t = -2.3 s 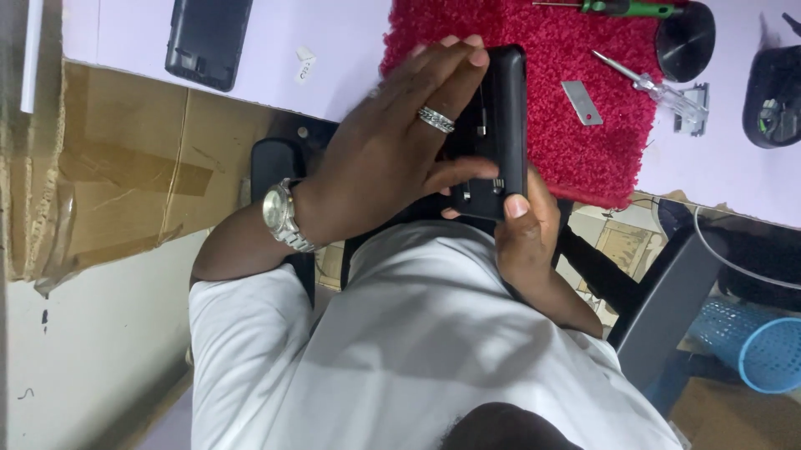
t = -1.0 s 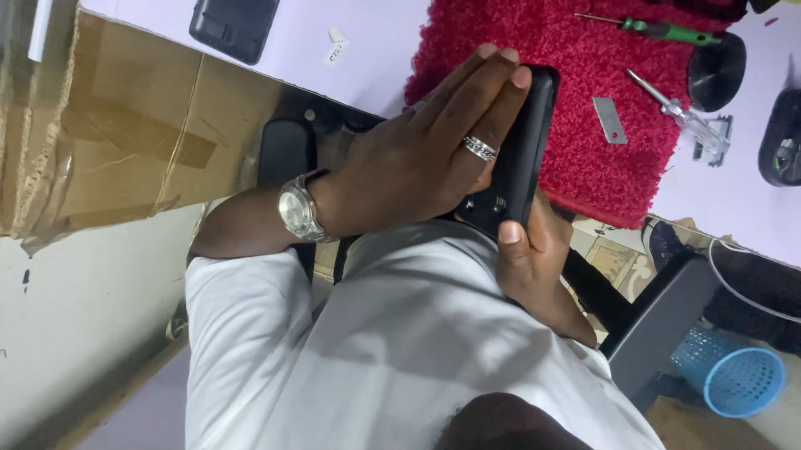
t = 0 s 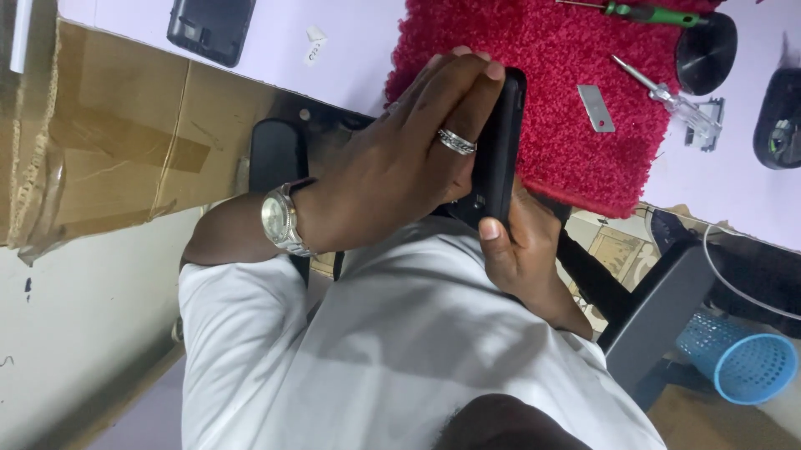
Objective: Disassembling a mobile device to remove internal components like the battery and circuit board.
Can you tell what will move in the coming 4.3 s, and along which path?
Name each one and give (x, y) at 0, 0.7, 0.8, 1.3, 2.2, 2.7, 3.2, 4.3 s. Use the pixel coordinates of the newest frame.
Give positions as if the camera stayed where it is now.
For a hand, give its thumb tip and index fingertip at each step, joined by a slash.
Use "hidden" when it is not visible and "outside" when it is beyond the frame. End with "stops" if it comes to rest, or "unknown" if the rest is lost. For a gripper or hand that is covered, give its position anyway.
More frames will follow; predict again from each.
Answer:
black power bank casing with circuit board: (494, 150) (493, 149) (493, 149) (494, 151) (557, 107) (516, 92) (491, 96) (487, 99)
silver battery with yellow edges: hidden hidden hidden hidden hidden (521, 112) (500, 119) (498, 115)
left hand: (492, 155)/(498, 73) (474, 150)/(495, 82) (474, 141)/(494, 83) (475, 151)/(487, 87) (505, 147)/(517, 53) (469, 85)/(491, 58) (473, 108)/(510, 65) (488, 111)/(482, 42)
right hand: (491, 224)/(489, 160) (503, 221)/(491, 215) (501, 222)/(490, 215) (508, 221)/(498, 226) (548, 211)/(562, 131) (483, 158)/(577, 113) (467, 162)/(536, 119) (466, 171)/(593, 122)

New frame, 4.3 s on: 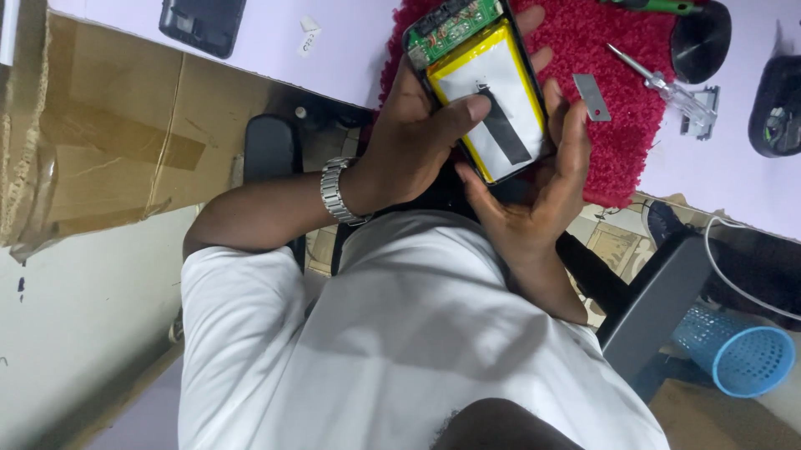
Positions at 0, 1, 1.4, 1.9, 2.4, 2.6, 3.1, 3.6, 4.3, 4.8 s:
black power bank casing with circuit board: (479, 90) (469, 88) (477, 83) (474, 85) (465, 95) (454, 103) (437, 109) (429, 111) (439, 111) (434, 117)
silver battery with yellow edges: (491, 106) (484, 105) (489, 96) (485, 97) (476, 105) (461, 113) (444, 115) (436, 117) (445, 117) (441, 125)
left hand: (480, 101)/(474, 33) (484, 104)/(468, 62) (484, 95)/(459, 60) (469, 88)/(454, 42) (472, 79)/(467, 49) (448, 61)/(484, 101) (428, 67)/(475, 85) (412, 76)/(450, 105) (429, 79)/(458, 112) (426, 88)/(462, 120)
right hand: (460, 164)/(584, 111) (517, 149)/(515, 131) (529, 132)/(511, 112) (532, 144)/(505, 109) (494, 167)/(508, 90) (458, 180)/(492, 113) (439, 178)/(489, 105) (438, 179)/(493, 104) (438, 173)/(495, 106) (455, 192)/(495, 111)

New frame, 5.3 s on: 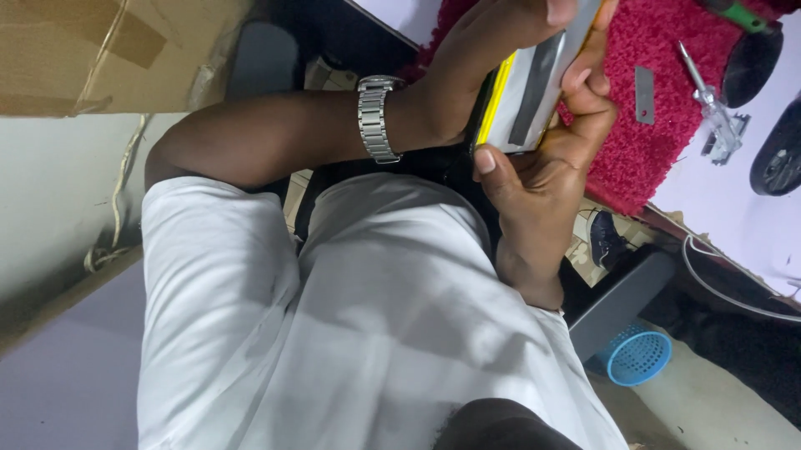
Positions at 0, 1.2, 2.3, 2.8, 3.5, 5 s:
black power bank casing with circuit board: (528, 65) (551, 44) (548, 36) (543, 37) (555, 36) (624, 84)
silver battery with yellow edges: (532, 77) (547, 68) (542, 62) (534, 62) (542, 67) (632, 97)
left hand: (570, 14)/(563, 75) outside (561, 33)/outside (568, 30)/outside (560, 10)/outside (586, 27)/(586, 29)
right hand: (483, 146)/(564, 81) (568, 73)/(577, 63) (569, 55)/(577, 53) (566, 47)/(585, 56) (505, 125)/(576, 65) (614, 88)/(624, 86)

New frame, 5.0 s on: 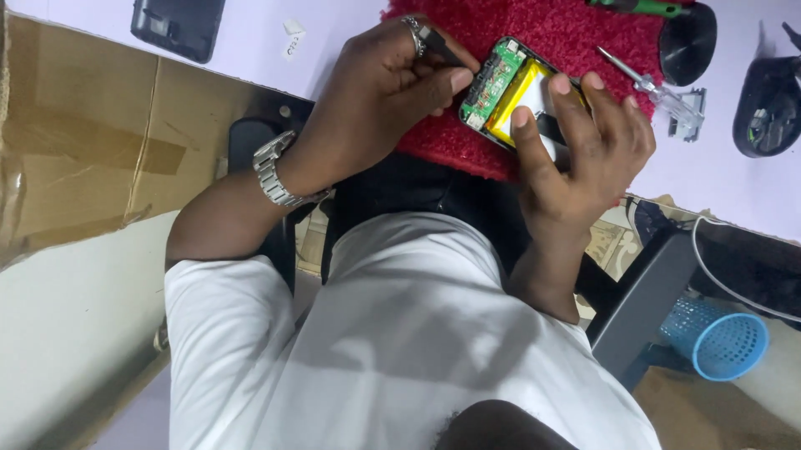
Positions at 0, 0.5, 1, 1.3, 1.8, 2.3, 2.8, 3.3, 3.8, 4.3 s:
black power bank casing with circuit board: (532, 106) (513, 91) (508, 82) (506, 81) (507, 80) (507, 80) (508, 81) (506, 81) (506, 81) (528, 96)
silver battery with yellow edges: (543, 115) (524, 101) (518, 93) (516, 92) (516, 91) (516, 91) (517, 92) (516, 92) (515, 92) (540, 106)
left hand: (468, 77)/(473, 76) (462, 44)/(466, 50) (466, 41)/(472, 42) (467, 38)/(476, 42) (466, 48)/(477, 46) (468, 52)/(476, 47) (469, 56)/(478, 50) (472, 50)/(478, 48) (472, 40)/(481, 42) (468, 46)/(465, 46)
right hand: (529, 109)/(527, 110) (472, 145)/(497, 98) (480, 113)/(495, 103) (481, 111)/(495, 100) (480, 115)/(495, 97) (481, 113)/(494, 99) (480, 114)/(494, 99) (479, 116)/(495, 102) (478, 115)/(494, 102) (646, 157)/(659, 119)

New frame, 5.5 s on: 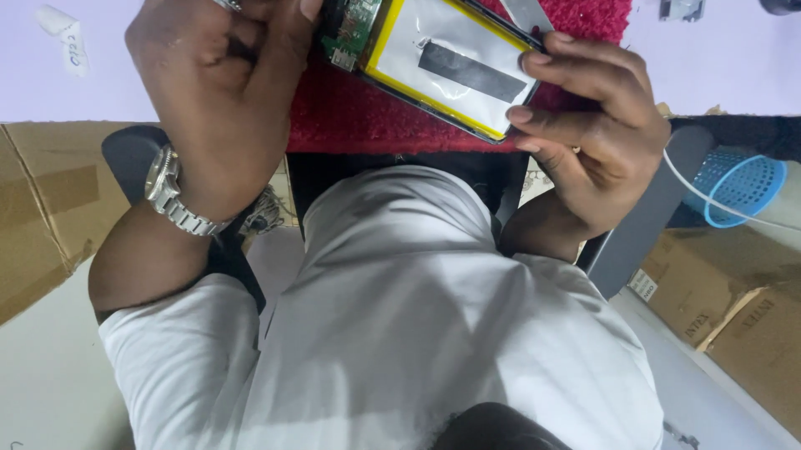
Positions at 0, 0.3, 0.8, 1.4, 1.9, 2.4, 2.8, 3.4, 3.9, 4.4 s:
black power bank casing with circuit board: (428, 56) (433, 60) (435, 54) (431, 54) (431, 52) (423, 46) (423, 48) (424, 45) (424, 45) (455, 76)
silver battery with yellow edges: (451, 64) (453, 68) (452, 64) (450, 62) (450, 62) (443, 59) (440, 62) (442, 60) (442, 60) (462, 87)
left hand: outside/(252, 88) outside/(260, 86) outside/(262, 78) outside/(257, 81) outside outside/(289, 19) outside/(265, 25) outside outside (353, 120)/(323, 100)
right hand: (524, 141)/(516, 118) (499, 145)/(516, 136) (492, 127)/(517, 125) (493, 131)/(519, 129) (503, 135)/(530, 128) (521, 126)/(516, 129) (511, 152)/(514, 122) (500, 153)/(531, 81) (457, 171)/(526, 38) (447, 151)/(544, 10)

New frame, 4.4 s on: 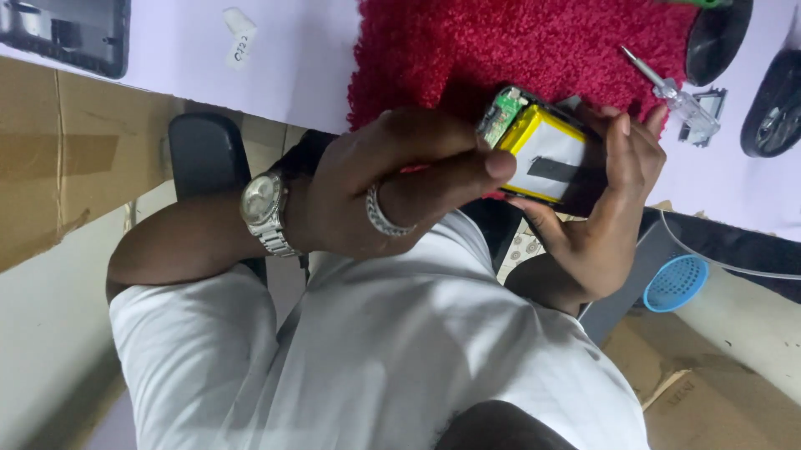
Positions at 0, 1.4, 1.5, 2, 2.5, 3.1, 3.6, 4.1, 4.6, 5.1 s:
black power bank casing with circuit board: (546, 150) (459, 100) (460, 95) (464, 92) (464, 96) (467, 103) (469, 90) (471, 90) (484, 87) (465, 76)
silver battery with yellow edges: (553, 160) (466, 114) (467, 109) (473, 111) (472, 115) (478, 123) (490, 108) (492, 113) (514, 115) (516, 102)
left hand: (480, 168)/(491, 153) (409, 67)/(530, 95) (424, 65)/(507, 61) (445, 62)/(501, 10) (461, 59)/(502, 26) (468, 64)/(522, 27) (498, 94)/(508, 28) (499, 88)/(512, 28) (486, 89)/(539, 37) (507, 130)/(514, 56)
right hand: (509, 204)/(625, 121) (457, 173)/(469, 182) (454, 174)/(471, 162) (515, 146)/(543, 160) (456, 178)/(493, 133) (471, 175)/(494, 158) (488, 163)/(494, 162) (481, 191)/(505, 159) (488, 178)/(508, 201) (507, 180)/(523, 180)

